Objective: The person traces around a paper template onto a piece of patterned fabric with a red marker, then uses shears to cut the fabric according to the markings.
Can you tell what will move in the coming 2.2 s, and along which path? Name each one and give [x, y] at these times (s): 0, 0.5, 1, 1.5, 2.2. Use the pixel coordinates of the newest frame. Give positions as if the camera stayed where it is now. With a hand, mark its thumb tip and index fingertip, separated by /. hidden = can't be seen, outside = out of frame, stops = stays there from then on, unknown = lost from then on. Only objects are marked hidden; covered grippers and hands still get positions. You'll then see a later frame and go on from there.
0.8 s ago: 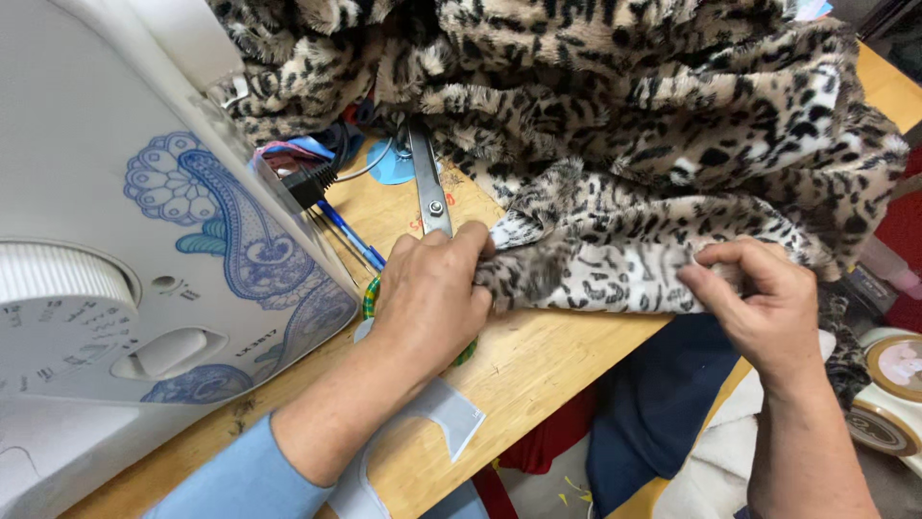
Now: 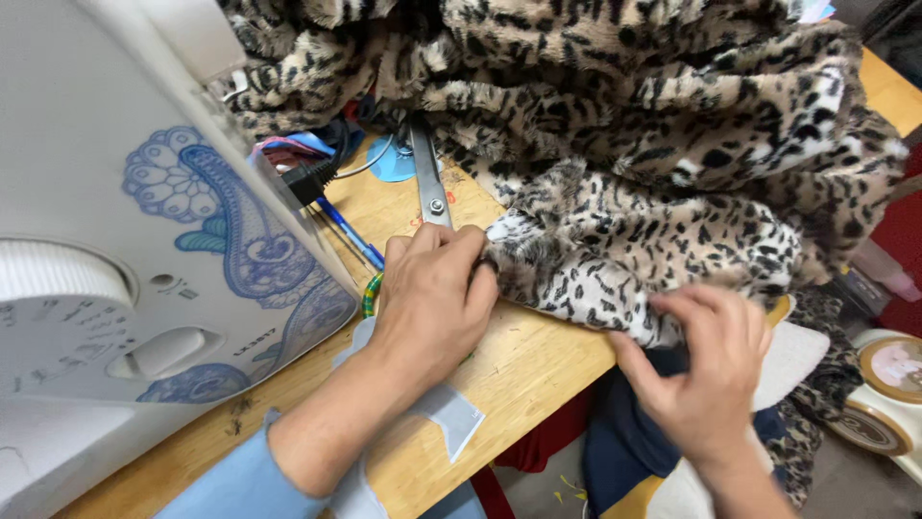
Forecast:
leopard-print furry fabric: [641, 156] [618, 100] [591, 78] [628, 129] [643, 143]
left hand: [481, 267]/[469, 279] [501, 345]/[507, 343] [496, 292]/[491, 297] [501, 310]/[484, 329] [489, 278]/[495, 266]
right hand: [612, 336]/[658, 302] [669, 177]/[702, 179] [694, 97]/[681, 84] [767, 259]/[806, 277] [585, 309]/[584, 292]

